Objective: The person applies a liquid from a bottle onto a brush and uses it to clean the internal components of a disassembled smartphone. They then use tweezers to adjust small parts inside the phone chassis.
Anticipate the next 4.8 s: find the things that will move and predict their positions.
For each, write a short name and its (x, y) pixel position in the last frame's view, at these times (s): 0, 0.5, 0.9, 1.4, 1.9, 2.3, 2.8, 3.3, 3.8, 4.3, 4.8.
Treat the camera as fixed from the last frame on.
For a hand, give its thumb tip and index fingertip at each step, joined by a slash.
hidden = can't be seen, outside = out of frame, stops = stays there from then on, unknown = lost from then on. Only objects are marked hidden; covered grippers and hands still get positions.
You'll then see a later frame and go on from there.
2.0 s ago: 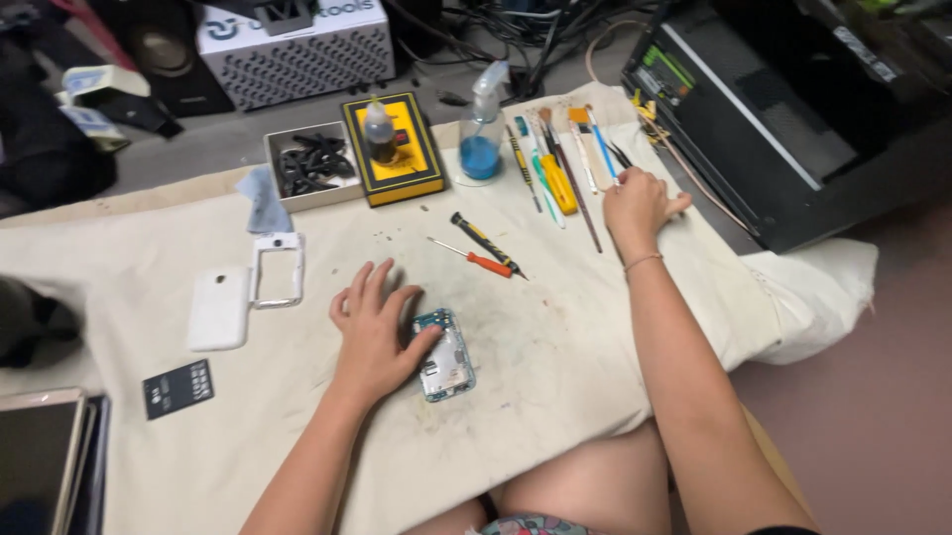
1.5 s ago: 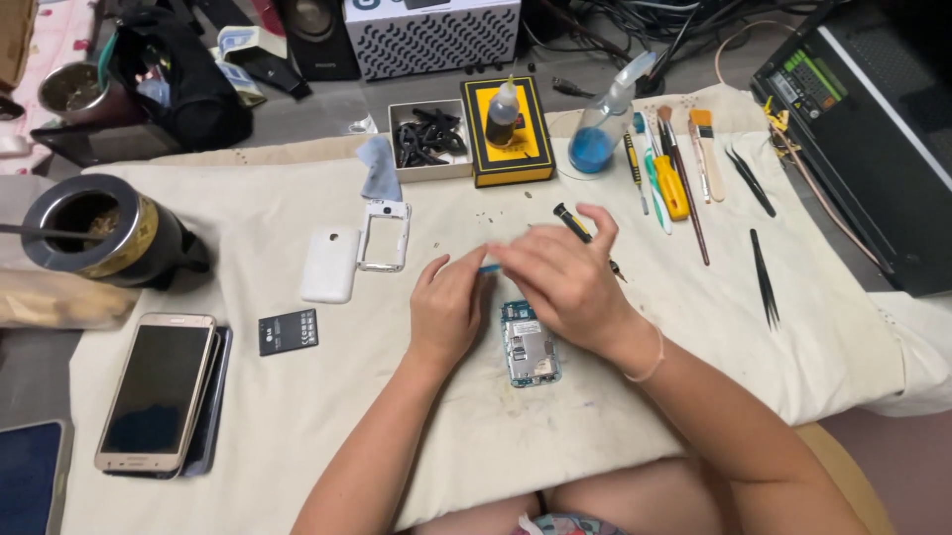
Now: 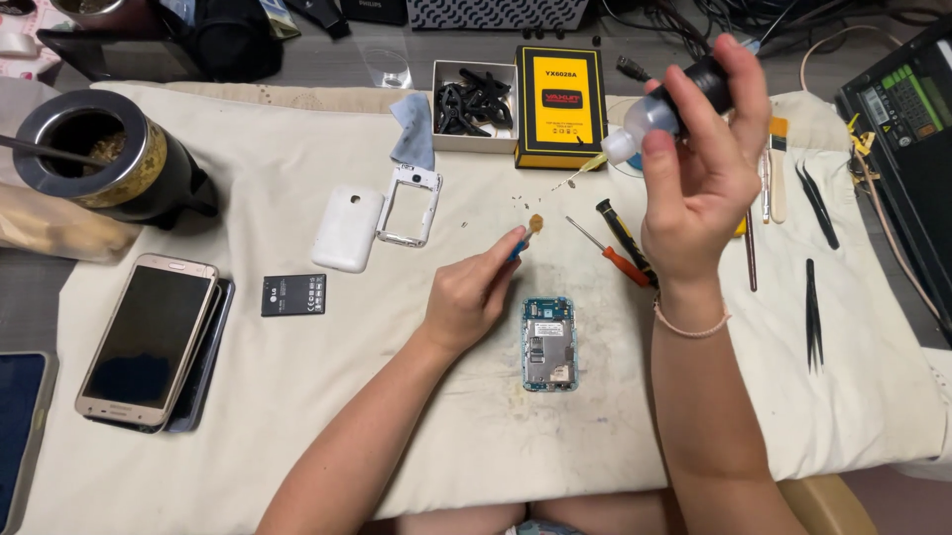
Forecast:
needle-tip squeeze bottle with black label: (677, 104) (674, 128) (655, 135) (661, 135) (668, 137) (669, 138) (665, 142) (667, 137) (659, 135) (595, 135) (568, 90)
right hand: (659, 127)/(671, 73) (656, 163)/(653, 122) (640, 165)/(662, 117) (644, 162)/(719, 99) (648, 158)/(776, 89) (649, 159)/(765, 88) (647, 163)/(754, 94) (653, 158)/(758, 90) (644, 153)/(748, 81) (625, 125)/(627, 93) (551, 108)/(574, 81)

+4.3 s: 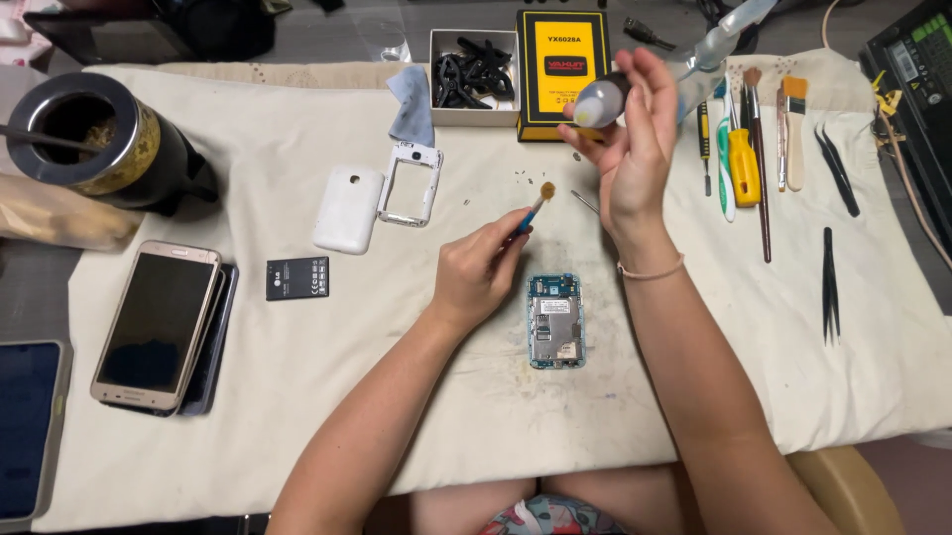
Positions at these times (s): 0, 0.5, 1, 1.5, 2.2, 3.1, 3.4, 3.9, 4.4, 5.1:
blue double-ended brush: (519, 230) (516, 218) (502, 196) (662, 232) (617, 255) (580, 264) (576, 263) (561, 271) (561, 273) (560, 240)
needle-tip squeeze bottle with black label: (601, 101) (565, 54) (543, 99) stops
opened smartphone chassis with circuit board: (555, 321) (555, 321) (555, 321) (558, 322) (540, 268) (459, 229) (459, 229) (462, 231) (468, 234) (476, 237)
left hand: (519, 235)/(528, 213) (516, 228)/(520, 210) (503, 227)/(484, 176) (552, 386)/(530, 276) (528, 268)/(518, 244) (393, 206)/(479, 198) (400, 205)/(480, 201) (406, 209)/(484, 205) (406, 212)/(487, 200) (420, 210)/(497, 204)
right hand: (632, 89)/(634, 54) (554, 75)/(578, 44) (593, 120)/(642, 58) (635, 213)/(630, 189) (588, 240)/(578, 215) (544, 253)/(525, 237) (536, 253)/(514, 247) (520, 262)/(504, 264) (513, 266)/(500, 269) (518, 222)/(498, 221)

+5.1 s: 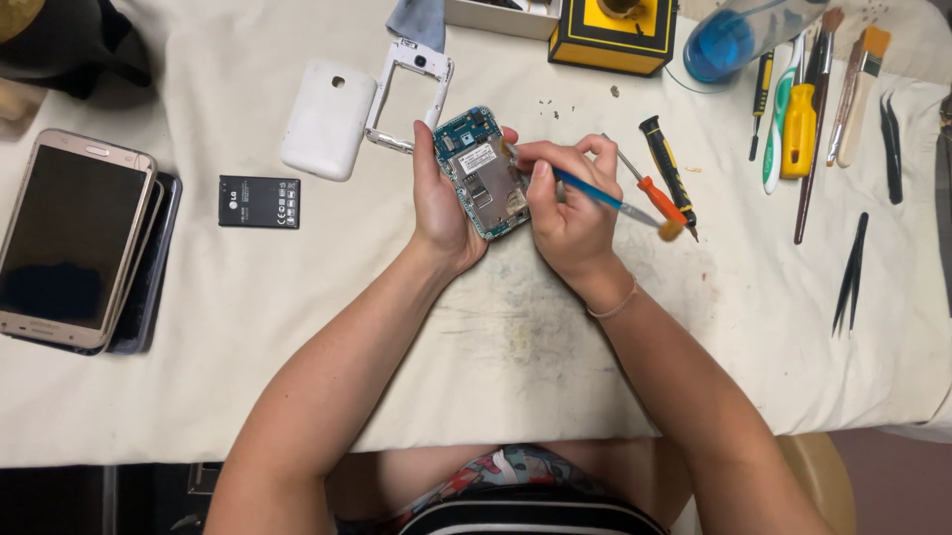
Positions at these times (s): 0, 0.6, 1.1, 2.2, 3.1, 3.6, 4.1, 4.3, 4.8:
blue double-ended brush: (589, 190) (597, 213) (568, 235) (571, 234) (589, 225) (556, 241) (620, 195) (616, 200) (610, 199)
opened smartphone chassis with circuit board: (482, 172) (487, 183) (484, 181) (481, 179) (455, 167) (452, 166) (449, 170) (450, 169) (458, 172)
left hand: (416, 130)/(511, 134) (439, 150)/(518, 142) (435, 149)/(514, 142) (425, 142)/(505, 141) (391, 142)/(456, 128) (385, 149)/(454, 129) (379, 147)/(453, 124) (383, 142)/(457, 120) (392, 143)/(470, 123)
right hand: (542, 161)/(516, 157) (547, 183)/(521, 178) (512, 212)/(492, 213) (515, 211)/(496, 211) (531, 206)/(515, 209) (501, 228)/(496, 237) (560, 189)/(537, 203) (552, 185)/(534, 194) (548, 184)/(535, 192)

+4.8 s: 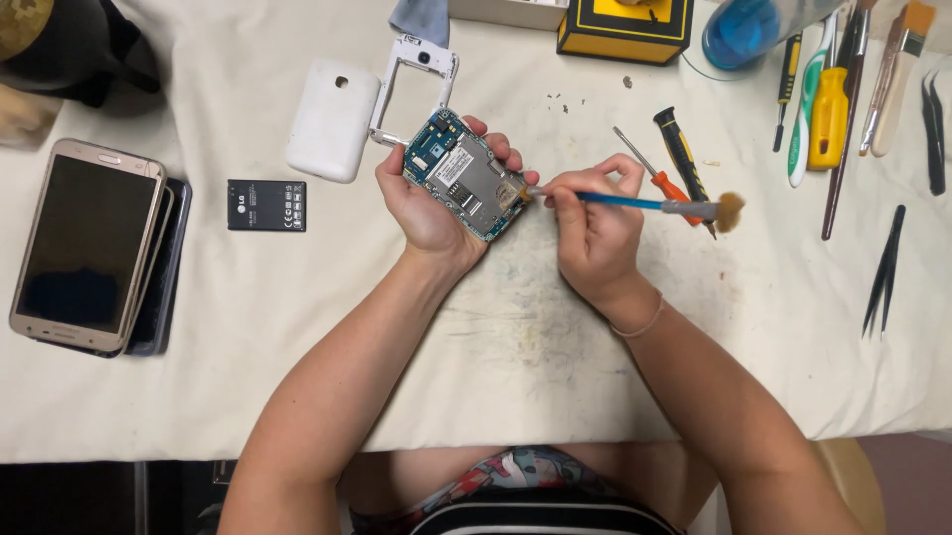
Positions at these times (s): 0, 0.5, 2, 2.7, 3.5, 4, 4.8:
blue double-ended brush: (622, 201) (629, 196) (646, 200) (638, 199) (652, 197) (626, 215) (609, 236)
opened smartphone chassis with circuit board: (466, 174) (492, 185) (508, 201) stops
left hand: (399, 146)/(477, 124) (439, 138)/(530, 143) (471, 140)/(552, 165) (477, 140)/(540, 164) (488, 145)/(553, 160) (480, 144)/(542, 147) (477, 143)/(542, 143)
right hand: (556, 186)/(543, 194) (561, 173)/(541, 184) (601, 156)/(572, 152) (574, 166)/(550, 174) (584, 172)/(557, 179) (564, 178)/(542, 177) (551, 196)/(531, 185)

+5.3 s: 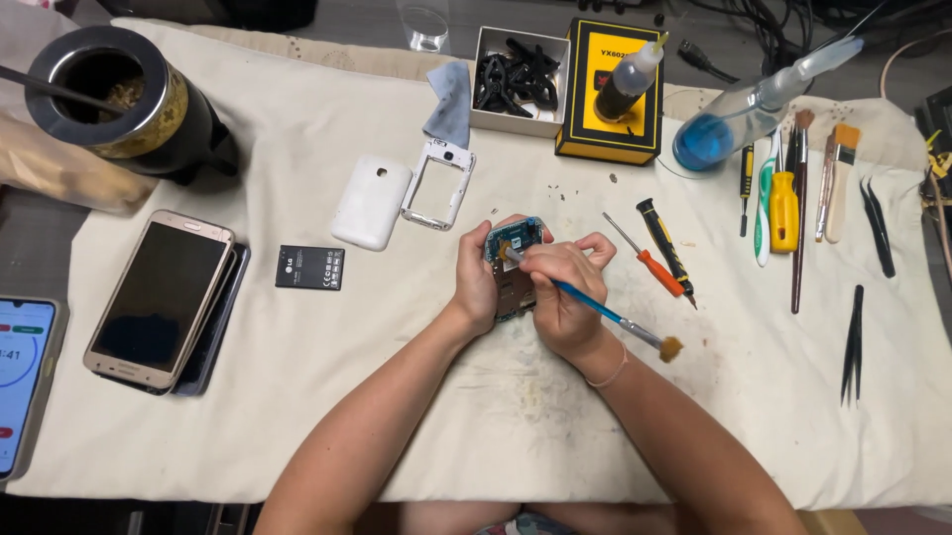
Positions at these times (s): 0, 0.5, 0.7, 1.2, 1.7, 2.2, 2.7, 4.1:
blue double-ended brush: (586, 300) (583, 304) (582, 291) (588, 280) (572, 301) (568, 303) (571, 292) (581, 313)
opened smartphone chassis with circuit board: (515, 267) (517, 267) (507, 256) (510, 256) (510, 262) (508, 260) (495, 253) (511, 272)
left hand: (490, 216)/(541, 223) (489, 210)/(543, 222) (456, 210)/(543, 225) (483, 209)/(537, 216) (481, 213)/(533, 220) (480, 212)/(527, 217) (455, 208)/(513, 215) (489, 219)/(547, 232)
right hand: (536, 272)/(522, 265) (538, 268)/(525, 260) (542, 257)/(525, 249) (545, 248)/(530, 235) (520, 271)/(507, 265) (515, 279)/(503, 273) (517, 277)/(510, 280) (525, 279)/(513, 263)

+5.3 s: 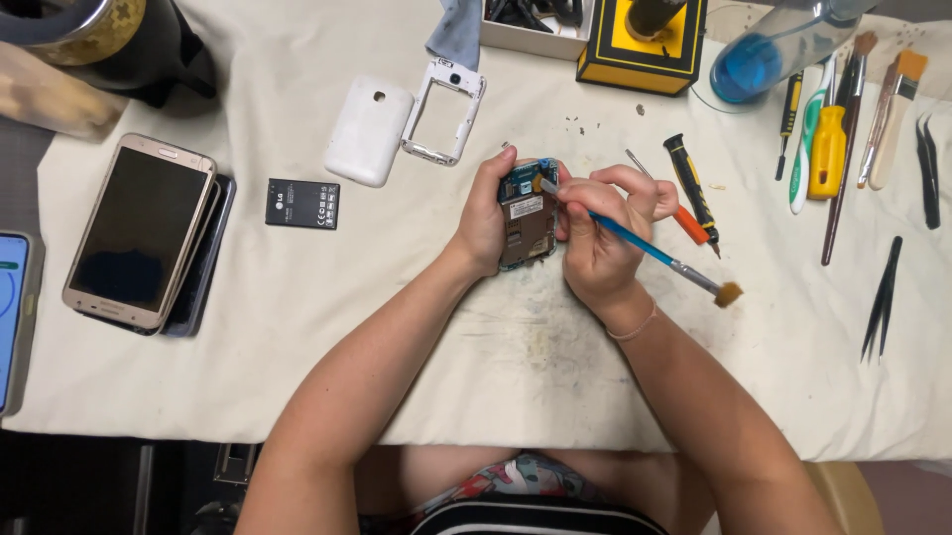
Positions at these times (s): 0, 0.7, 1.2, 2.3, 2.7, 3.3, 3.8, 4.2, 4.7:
blue double-ended brush: (628, 236) (640, 223) (633, 214) (614, 241) (585, 269) (629, 241) (605, 245) (631, 236) (585, 268)
left hand: (509, 150)/(570, 184) (510, 146)/(570, 182) (501, 151)/(561, 178) (473, 152)/(555, 169) (479, 157)/(553, 169) (488, 164)/(558, 171) (488, 168)/(553, 171) (490, 177)/(558, 180) (494, 165)/(554, 170)
right hand: (574, 198)/(560, 193) (582, 191)/(570, 191) (574, 189)/(562, 197) (550, 205)/(540, 205) (520, 234)/(509, 231) (570, 201)/(552, 199) (540, 206)/(529, 207) (568, 196)/(552, 191) (520, 230)/(506, 225)

